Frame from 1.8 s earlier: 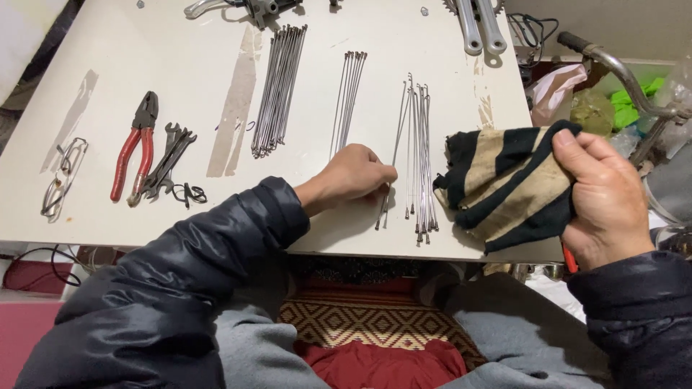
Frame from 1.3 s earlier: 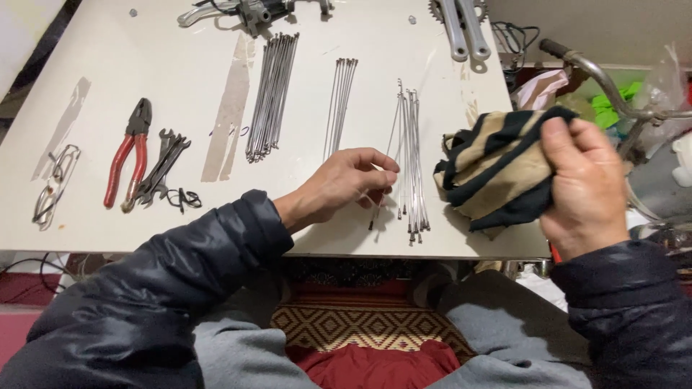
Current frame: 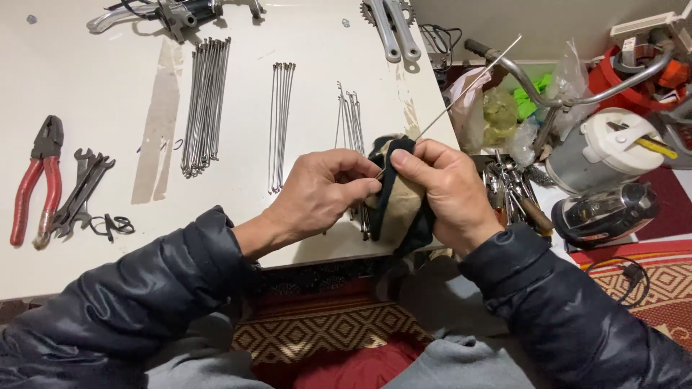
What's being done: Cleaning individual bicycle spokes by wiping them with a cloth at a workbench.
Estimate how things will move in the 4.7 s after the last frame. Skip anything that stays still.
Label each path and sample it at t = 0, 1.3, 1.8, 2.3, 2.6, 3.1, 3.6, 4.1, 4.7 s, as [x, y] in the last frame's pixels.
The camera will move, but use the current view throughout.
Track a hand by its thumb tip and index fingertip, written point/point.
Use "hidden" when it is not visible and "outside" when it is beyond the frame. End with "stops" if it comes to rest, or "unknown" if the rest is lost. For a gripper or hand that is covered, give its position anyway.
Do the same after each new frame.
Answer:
black and beige striped cloth: [400, 197] [455, 159] [398, 205] [455, 158] [408, 193] [453, 153] [401, 206] [452, 162] [417, 184]
steel bicycle spoke: [422, 134] [398, 185] [420, 139] [399, 189] [420, 146] [402, 186] [413, 146] [403, 190] [401, 166]
left hand: [378, 182]/[380, 174] [359, 220]/[363, 226] [379, 197]/[366, 199] [368, 222]/[370, 222] [379, 198]/[373, 189] [368, 221]/[370, 225] [378, 204]/[358, 201] [369, 228]/[369, 236] [372, 210]/[367, 214]
right hand: [398, 154]/[407, 167] [499, 104]/[504, 121] [386, 169]/[403, 177] [499, 101]/[499, 120] [403, 143]/[420, 160] [497, 96]/[504, 111] [392, 166]/[406, 172] [487, 107]/[487, 119] [436, 129]/[442, 139]

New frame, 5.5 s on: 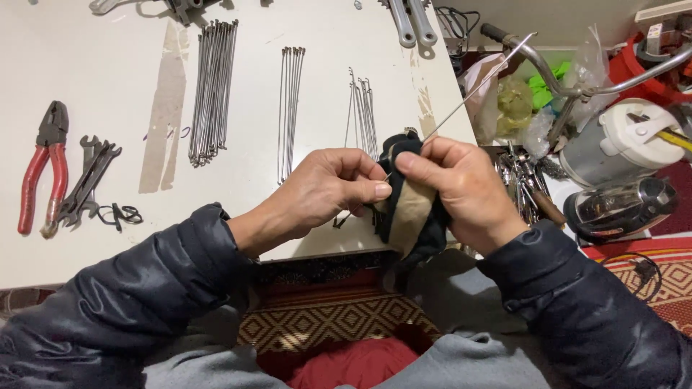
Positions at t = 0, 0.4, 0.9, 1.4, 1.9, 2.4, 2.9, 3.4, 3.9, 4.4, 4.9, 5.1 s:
black and beige striped cloth: [411, 200] [473, 147] [418, 180] [468, 149] [413, 187] [419, 211] [432, 223] [401, 182] [479, 150] [432, 170] [472, 148] [468, 151]
steel bicycle spoke: [432, 133] [417, 182] [421, 143] [419, 158] [441, 125] [416, 179] [456, 214] [460, 114] [432, 154] [443, 130] [417, 176] [411, 180]
left hand: [389, 191]/[383, 189] [385, 212]/[391, 219] [394, 185]/[389, 186] [386, 198]/[385, 201] [388, 176]/[387, 176] [371, 155]/[395, 124] [378, 187]/[380, 183] [396, 167]/[399, 179] [385, 179]/[385, 189] [392, 175]/[390, 175] [389, 207]/[385, 210] [390, 217]/[371, 207]
right hand: [399, 160]/[420, 172] [523, 89]/[524, 104] [427, 139]/[422, 137] [509, 98]/[494, 93] [423, 144]/[427, 155] [411, 177]/[396, 177] [432, 182]/[424, 187] [420, 149]/[413, 127] [527, 93]/[520, 98] [458, 116]/[457, 115] [520, 93]/[516, 100] [512, 97]/[512, 107]

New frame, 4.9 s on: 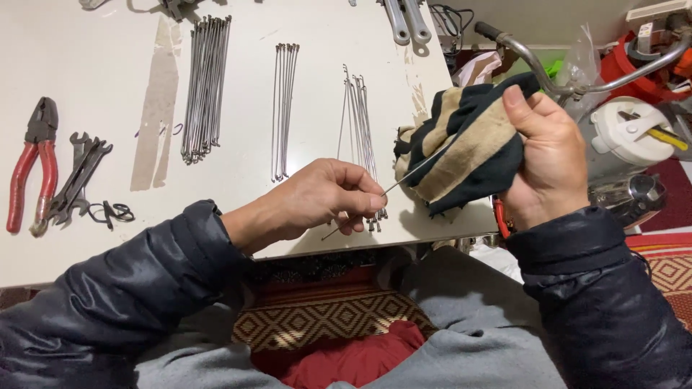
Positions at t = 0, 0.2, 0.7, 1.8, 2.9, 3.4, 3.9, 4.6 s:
black and beige striped cloth: [465, 146] [462, 149] [460, 151] [435, 169] [426, 186] [433, 182] [446, 166] [454, 158]
steel bicycle spoke: [411, 173] [406, 177] [409, 183] [403, 183] [279, 121] [277, 114] stops
steel bicycle spoke: [339, 144] [339, 144] [339, 144] [339, 144] [339, 144] [339, 144] [336, 149] [315, 155]
left hand: [383, 205]/[380, 207] [385, 214]/[365, 204] [385, 220]/[379, 218] [383, 213]/[389, 221] [289, 132]/[280, 136] [288, 133]/[272, 133] [348, 192]/[317, 191] [328, 183]/[321, 192]
right hand: [513, 91]/[509, 98] [504, 95]/[504, 105] [498, 99]/[504, 105] [459, 123]/[456, 118] [442, 146]/[458, 146] [455, 136]/[462, 135] [483, 121]/[490, 122] [499, 110]/[508, 114]

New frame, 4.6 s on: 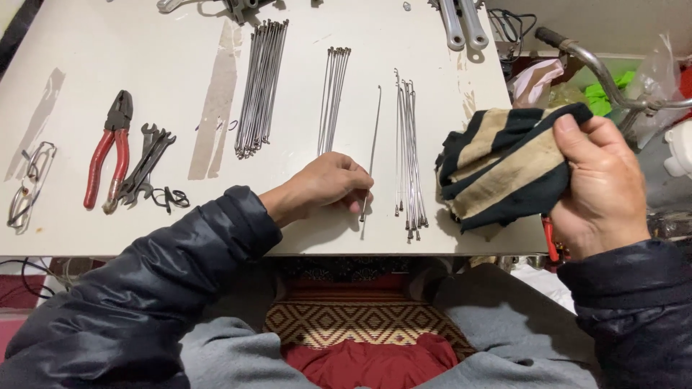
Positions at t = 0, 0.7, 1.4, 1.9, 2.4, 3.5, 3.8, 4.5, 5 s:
black and beige striped cloth: [506, 168] [454, 179] [484, 165] [521, 151] [461, 170] [504, 144] [456, 176] [483, 161] [485, 157]
steel bicycle spoke: [372, 153] [481, 124] [484, 159] [456, 187] [472, 156] [469, 181] [467, 172] [474, 166] [463, 184]
left hand: [371, 183]/[363, 192] [437, 185]/[440, 191] [432, 210]/[427, 202] [412, 219]/[415, 227] [419, 213]/[411, 204] [415, 228]/[404, 228] [409, 206]/[413, 213] [427, 219]/[410, 213] [424, 222]/[430, 235]
right hand: [563, 119]/[573, 124] [463, 152]/[477, 144] [512, 124]/[539, 114] [572, 109]/[601, 98] [482, 141]/[507, 119] [565, 108]/[583, 88] [475, 143]/[487, 118] [514, 126]/[530, 102] [532, 117]/[552, 91]

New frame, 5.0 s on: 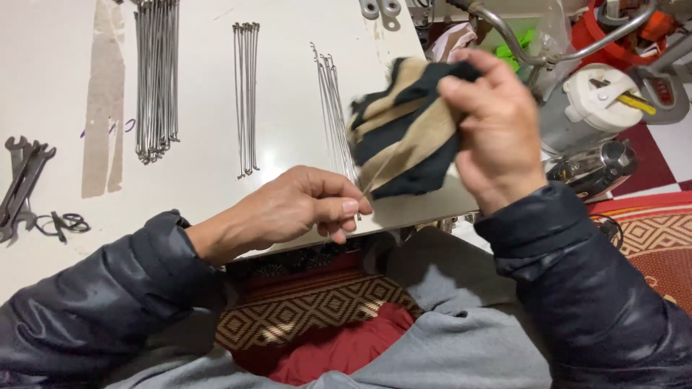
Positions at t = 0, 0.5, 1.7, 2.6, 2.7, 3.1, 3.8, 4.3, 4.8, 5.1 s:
black and beige striped cloth: [409, 130] [394, 147] [375, 169] [385, 176] [387, 181] [393, 201] [391, 153] [402, 140] [390, 155] [408, 133]
steel bicycle spoke: [389, 162] [393, 139] [382, 138] [395, 135] [394, 156] [391, 184] [394, 100] [410, 118] [424, 106] [410, 120]
left hand: [360, 205]/[369, 217] [367, 194]/[344, 193] [357, 182]/[357, 195] [350, 165]/[357, 176] [338, 150]/[341, 128] [343, 152]/[348, 128] [341, 154]/[350, 164] [352, 170]/[354, 178] [359, 158]/[350, 171] [356, 164]/[347, 174]
right hand: [446, 84]/[461, 56] [412, 112]/[423, 85] [385, 137]/[392, 102] [392, 139]/[393, 114] [389, 159]/[380, 136] [390, 196]/[368, 182] [417, 133]/[412, 90] [437, 94]/[447, 65] [404, 119]/[415, 94] [445, 90]/[454, 65]

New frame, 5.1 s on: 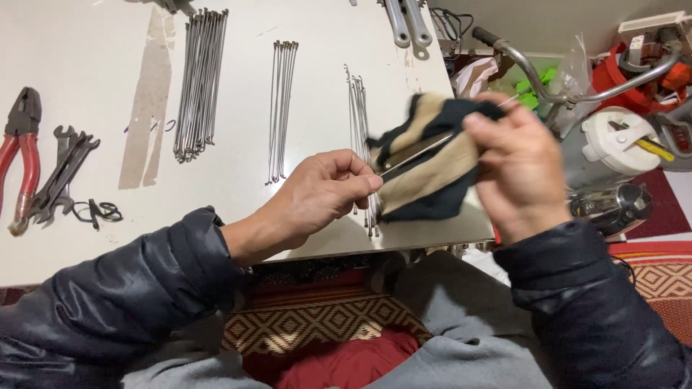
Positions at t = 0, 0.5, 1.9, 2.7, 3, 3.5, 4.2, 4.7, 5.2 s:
black and beige striped cloth: [430, 157] [405, 181] [455, 144] [442, 150] [394, 180] [439, 153] [425, 156] [436, 155] [430, 158]
steel bicycle spoke: [435, 145] [442, 131] [424, 157] [418, 166] [403, 158] [405, 197] [405, 188] [401, 198] [398, 195]
left hand: [379, 182]/[369, 190] [386, 179]/[384, 191] [374, 195]/[373, 200] [378, 203]/[374, 210] [379, 200]/[365, 198] [389, 225]/[388, 226] [380, 223]/[379, 231] [383, 224]/[376, 233] [390, 230]/[366, 221]
right hand: [470, 121]/[480, 99] [418, 149]/[424, 120] [499, 105]/[502, 97] [486, 111]/[497, 108] [415, 147]/[426, 120] [481, 116]/[496, 94] [468, 118]/[487, 89] [485, 114]/[494, 93] [470, 120]/[481, 97]

